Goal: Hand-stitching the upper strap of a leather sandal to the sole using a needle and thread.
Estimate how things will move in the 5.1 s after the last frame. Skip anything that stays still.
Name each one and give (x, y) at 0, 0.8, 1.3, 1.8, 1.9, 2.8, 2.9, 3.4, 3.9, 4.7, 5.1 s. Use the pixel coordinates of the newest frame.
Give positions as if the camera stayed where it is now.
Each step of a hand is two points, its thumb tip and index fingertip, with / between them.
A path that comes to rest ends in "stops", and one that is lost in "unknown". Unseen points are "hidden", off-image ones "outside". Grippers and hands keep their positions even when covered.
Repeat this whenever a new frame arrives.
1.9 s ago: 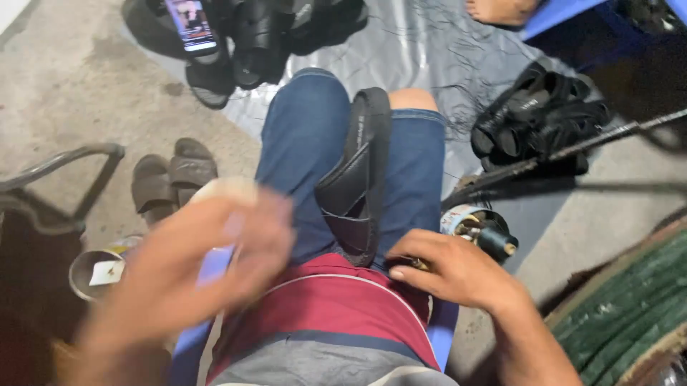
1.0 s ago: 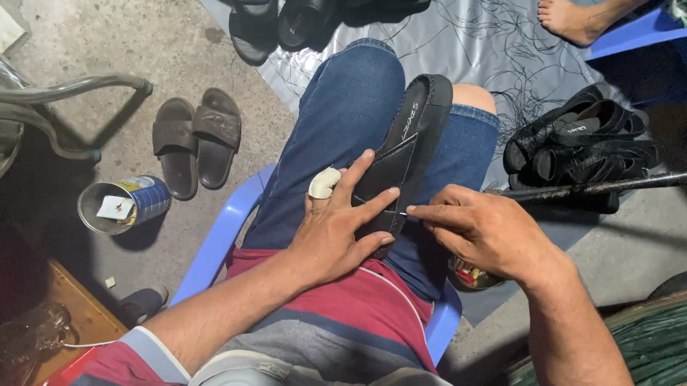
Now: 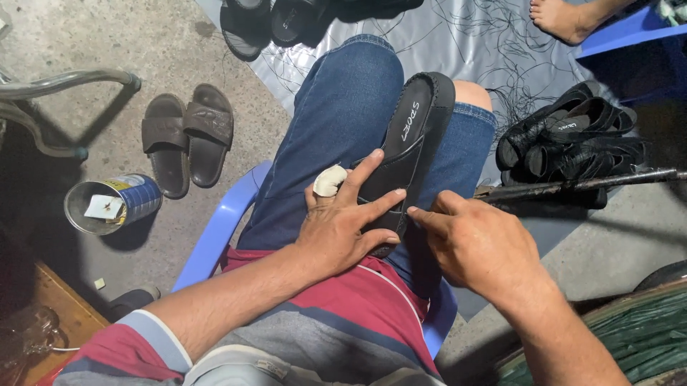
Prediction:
stitching awl with brass collar: (414, 217) (412, 215) (411, 213) (415, 214) (417, 215) (412, 211) (411, 211) (410, 211) (414, 223) (452, 240) (455, 252)
black stitching thread: hidden hidden hidden hidden hidden hidden hidden (392, 200) hidden hidden (414, 211)
left hand: (393, 241)/(401, 196) (398, 240)/(403, 200) (399, 239)/(403, 197) (402, 241)/(405, 198) (403, 244)/(406, 198) (339, 224)/(352, 210) (345, 226)/(349, 221) (384, 201)/(395, 192) (385, 210)/(412, 212) (402, 225)/(421, 193) (409, 216)/(412, 214)
right hand: (425, 234)/(408, 211) (424, 234)/(413, 210) (425, 223)/(411, 208) (421, 222)/(415, 212) (423, 224)/(418, 213) (421, 228)/(412, 207) (420, 229)/(411, 208) (413, 227)/(406, 213) (413, 230)/(408, 215) (460, 246)/(439, 205) (429, 252)/(422, 203)

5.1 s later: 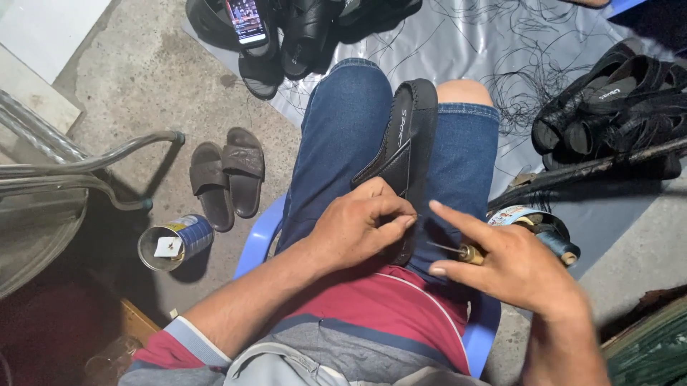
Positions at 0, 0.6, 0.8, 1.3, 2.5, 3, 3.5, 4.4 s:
black cross-strap SPORT sandal: (401, 169) (402, 172) (401, 174) (402, 173) (404, 171) (393, 163) (432, 182) (469, 228)
stitching awl with brass collar: (466, 253) (442, 238) (496, 261) hidden (458, 223) (482, 166) (508, 211) hidden
black stitching thread: (414, 218) (408, 221) (408, 224) (400, 220) (411, 210) (398, 216) hidden hidden
left hand: (410, 223)/(414, 221) (402, 242)/(405, 234) (400, 243)/(403, 236) (378, 235)/(377, 217) (379, 225)/(400, 211) (373, 216)/(366, 170) (406, 272)/(418, 246) (420, 291)/(417, 290)
right hand: (439, 256)/(427, 209) (425, 238)/(426, 230) (480, 226)/(474, 224) (545, 213)/(526, 186) (431, 217)/(423, 211) (457, 153)/(459, 132) (482, 199)/(482, 190) (485, 218)/(486, 205)

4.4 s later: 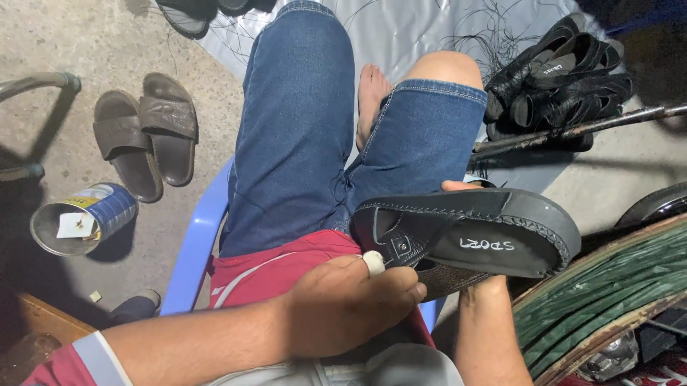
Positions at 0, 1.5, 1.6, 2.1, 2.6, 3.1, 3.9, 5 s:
black cross-strap SPORT sandal: (464, 236) (409, 202) (409, 202) (409, 202) (407, 182) (405, 183) (390, 170) (383, 153)
stitching awl with brass collar: hidden (472, 175) (491, 154) (426, 201) (406, 200) (401, 197) (406, 199) (412, 195)
black stitching thread: hidden (403, 189) hidden hidden hidden (386, 186) hidden hidden
left hand: (408, 299)/(404, 296) (384, 221)/(390, 200) (295, 169)/(311, 165) (314, 192)/(310, 165) (379, 223)/(376, 198) (370, 197)/(376, 189) (388, 223)/(384, 177) (400, 221)/(398, 179)
right hand: (457, 205)/(456, 191) (430, 185)/(425, 181) (481, 155)/(463, 131) (444, 215)/(422, 185) (429, 213)/(401, 196) (429, 208)/(396, 192) (429, 206)/(399, 194) (428, 212)/(409, 190)

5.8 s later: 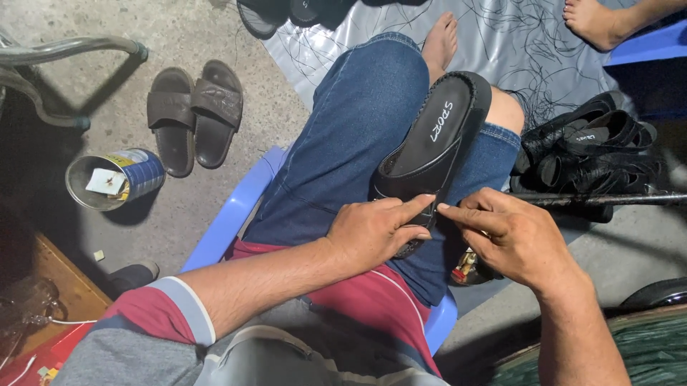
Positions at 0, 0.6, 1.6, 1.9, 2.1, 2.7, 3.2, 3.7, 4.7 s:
black cross-strap SPORT sandal: (435, 161) (434, 162) (432, 171) (430, 170) (432, 168) (434, 170) (437, 169) (430, 166) (423, 169)
stitching awl with brass collar: (442, 213) (440, 213) (438, 218) (441, 218) (443, 217) (442, 220) (443, 225) (434, 218) (483, 227)
black stitching thread: hidden hidden hidden (424, 213) (424, 214) (426, 218) (449, 226) (431, 209) (403, 210)
left hand: (425, 238)/(429, 195) (424, 236)/(428, 195) (414, 239)/(425, 207) (415, 226)/(426, 217) (405, 215)/(412, 211) (404, 220)/(407, 215) (439, 227)/(447, 221) (413, 204)/(420, 195) (374, 220)/(378, 189)
right hand: (467, 225)/(440, 206) (465, 224)/(438, 206) (447, 227)/(436, 217) (449, 226)/(437, 215) (448, 226)/(438, 215) (450, 229)/(437, 219) (444, 234)/(435, 221) (430, 233)/(427, 213) (448, 224)/(452, 216)

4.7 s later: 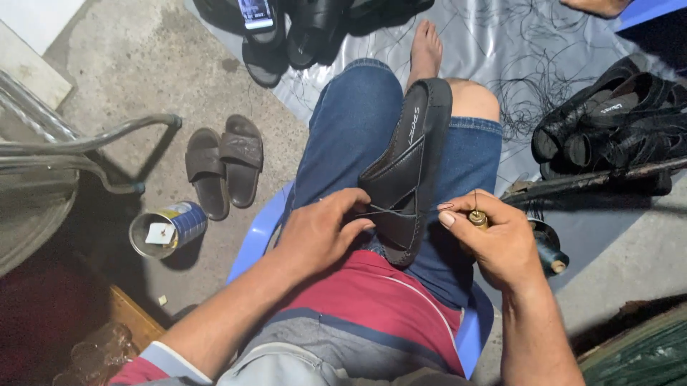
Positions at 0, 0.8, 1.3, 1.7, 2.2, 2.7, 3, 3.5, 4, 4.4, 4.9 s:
stitching awl with brass collar: (477, 217) (430, 230) (448, 219) (462, 210) (469, 215) (468, 216) (487, 175) (428, 211) stops
black stitching thread: (395, 212) (400, 219) (388, 215) (417, 211) (417, 207) (419, 213) hidden hidden hidden hidden hidden
left hand: (370, 226)/(368, 197) (397, 248)/(404, 202) (366, 221)/(364, 223) (369, 242)/(368, 248) (405, 219)/(401, 200) (403, 233)/(411, 204) (224, 158)/(239, 150) (410, 228)/(408, 206) (410, 222)/(405, 220) (411, 223)/(408, 222) (417, 226)/(415, 226)
right hand: (442, 220)/(445, 211) (414, 225)/(405, 215) unknown

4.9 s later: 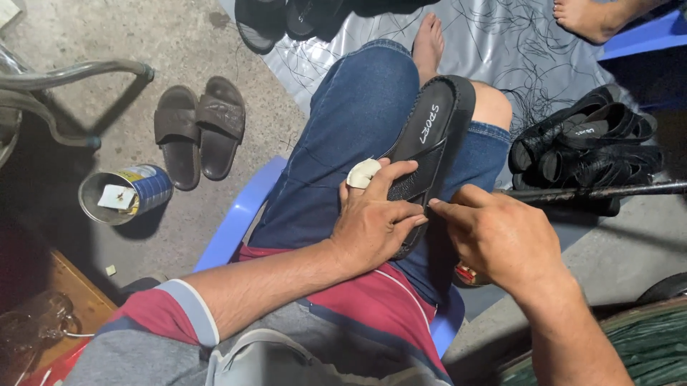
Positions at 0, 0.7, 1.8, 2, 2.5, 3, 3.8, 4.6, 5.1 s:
stitching awl with brass collar: (434, 208) (431, 208) (431, 208) (428, 209) (422, 213) (424, 210) (488, 235) (465, 228) (478, 193)
left hand: (420, 220)/(417, 220) (415, 220)/(416, 214) (413, 222)/(409, 205) (410, 217)/(401, 207) (383, 220)/(381, 219) (383, 210)/(414, 197) (409, 206)/(430, 198) (393, 214)/(398, 201) (387, 196)/(385, 191)
right hand: (451, 226)/(435, 203) (442, 221)/(432, 212) (444, 225)/(429, 203) (440, 228)/(430, 209) (436, 233)/(420, 210) (433, 231)/(421, 208) (493, 256)/(462, 220) (435, 224)/(430, 214) (443, 193)/(439, 182)

